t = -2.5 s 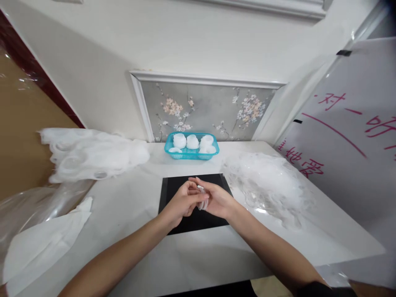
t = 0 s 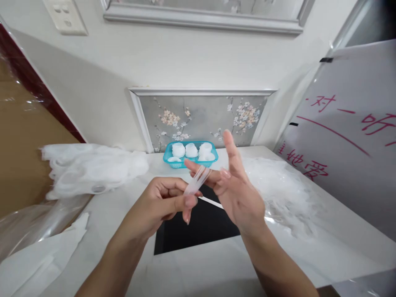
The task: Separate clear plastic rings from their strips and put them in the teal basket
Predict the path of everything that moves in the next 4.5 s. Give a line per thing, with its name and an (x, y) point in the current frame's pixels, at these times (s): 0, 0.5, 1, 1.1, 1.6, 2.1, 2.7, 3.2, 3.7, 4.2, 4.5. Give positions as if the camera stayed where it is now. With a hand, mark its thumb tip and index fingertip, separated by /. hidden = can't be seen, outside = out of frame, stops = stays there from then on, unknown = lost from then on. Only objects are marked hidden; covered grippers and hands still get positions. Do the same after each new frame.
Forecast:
bunch of clear plastic rings: (197, 181) (204, 188) (193, 199) (192, 199) (205, 194) (199, 202) (195, 199) (195, 195) (196, 194) (200, 180) (196, 183)
left hand: (196, 199)/(197, 203) (202, 212)/(200, 225) (192, 202)/(199, 214) (196, 204)/(202, 207) (200, 222)/(213, 227) (193, 208)/(207, 202) (198, 210)/(198, 214) (194, 202)/(195, 212) (192, 199)/(200, 201) (181, 186)/(191, 177) (185, 185)/(187, 168)
right hand: (219, 166)/(224, 138) (199, 190)/(215, 138) (186, 219)/(198, 149) (185, 218)/(195, 150) (208, 175)/(241, 137) (187, 228)/(197, 151) (184, 224)/(233, 146) (186, 214)/(203, 147) (187, 210)/(197, 152) (208, 160)/(190, 154) (203, 161)/(182, 172)

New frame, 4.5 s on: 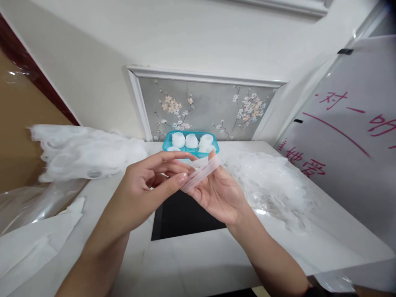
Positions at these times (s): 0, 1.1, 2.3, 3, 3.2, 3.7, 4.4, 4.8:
left hand: (189, 174)/(191, 156) (193, 182)/(192, 158) (180, 178)/(182, 158) (193, 186)/(193, 160) (191, 186)/(193, 161) (191, 184)/(192, 160) (192, 180)/(189, 158) (189, 181)/(189, 157)
right hand: (208, 151)/(185, 161) (204, 157)/(185, 155) (201, 158)/(186, 153) (200, 159)/(185, 157) (199, 161)/(185, 157) stops

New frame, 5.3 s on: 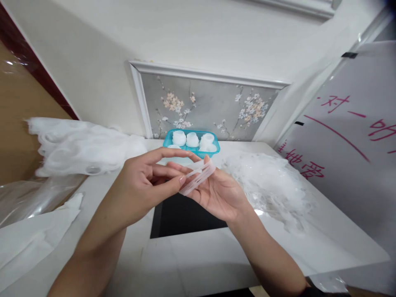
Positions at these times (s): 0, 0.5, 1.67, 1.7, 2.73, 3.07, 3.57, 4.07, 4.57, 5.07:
bunch of clear plastic rings: (197, 177) (197, 176) (202, 167) (199, 167) (214, 160) (217, 164) (208, 180) (211, 168) (208, 162) (209, 162)
left hand: (191, 178)/(193, 157) (186, 175)/(194, 156) (192, 166)/(192, 160) (191, 166)/(192, 161) unknown
right hand: (200, 161)/(184, 154) (202, 156)/(187, 152) (196, 162)/(214, 139) (192, 167)/(217, 139) (215, 154)/(228, 126) (212, 171)/(231, 126) (202, 197)/(217, 133) (192, 194)/(230, 111) (194, 181)/(222, 112) (194, 186)/(225, 112)

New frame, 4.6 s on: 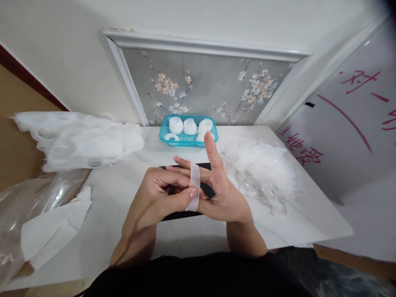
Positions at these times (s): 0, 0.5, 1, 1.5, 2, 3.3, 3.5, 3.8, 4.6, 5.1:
bunch of clear plastic rings: (194, 186) (195, 188) (195, 189) (196, 190) (196, 190) (197, 190) (197, 190) (198, 190) (199, 188) (196, 166)
left hand: (198, 190)/(204, 194) (199, 190)/(209, 195) (197, 189)/(208, 195) (193, 192)/(207, 192) (191, 192)/(206, 191) (188, 194)/(205, 191) (188, 193)/(206, 191) (190, 191)/(208, 190) (203, 194)/(213, 192) (202, 182)/(208, 176)
right hand: (180, 205)/(210, 135) (181, 207)/(211, 139) (180, 212)/(213, 137) (180, 215)/(203, 139) (181, 216)/(201, 141) (181, 216)/(210, 147) (181, 216)/(208, 142) (181, 213)/(215, 141) (185, 203)/(215, 134) (198, 164)/(216, 126)

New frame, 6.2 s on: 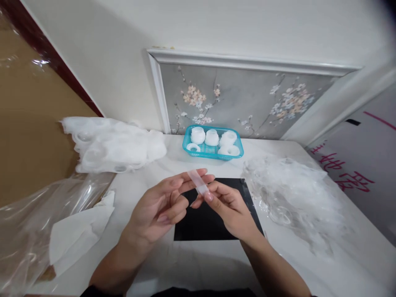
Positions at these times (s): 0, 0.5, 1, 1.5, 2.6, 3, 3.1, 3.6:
bunch of clear plastic rings: (199, 182) (214, 186) (220, 189) (219, 189) (215, 196) (214, 196) (218, 195) (193, 140)
left hand: (182, 181)/(204, 174) (207, 201)/(215, 205) (214, 207)/(222, 209) (218, 205)/(224, 207) (210, 206)/(222, 188) (217, 210)/(223, 205) (220, 213)/(222, 212) (197, 216)/(199, 182)
right hand: (207, 195)/(201, 202) (219, 202)/(214, 177) (222, 210)/(214, 181) (221, 214)/(214, 181) (218, 207)/(209, 176) (218, 202)/(209, 178) (219, 192)/(211, 180) (190, 145)/(193, 143)

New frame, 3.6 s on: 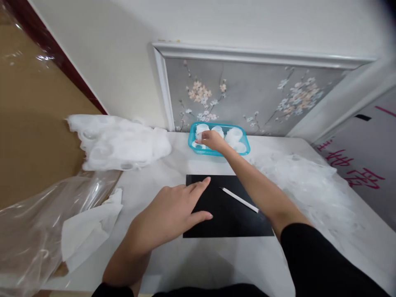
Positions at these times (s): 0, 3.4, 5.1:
clear plastic strip with ring cutouts: hidden (124, 144) (78, 104)
left hand: (210, 212)/(209, 178) (138, 144)/(136, 146) (58, 47)/(45, 49)

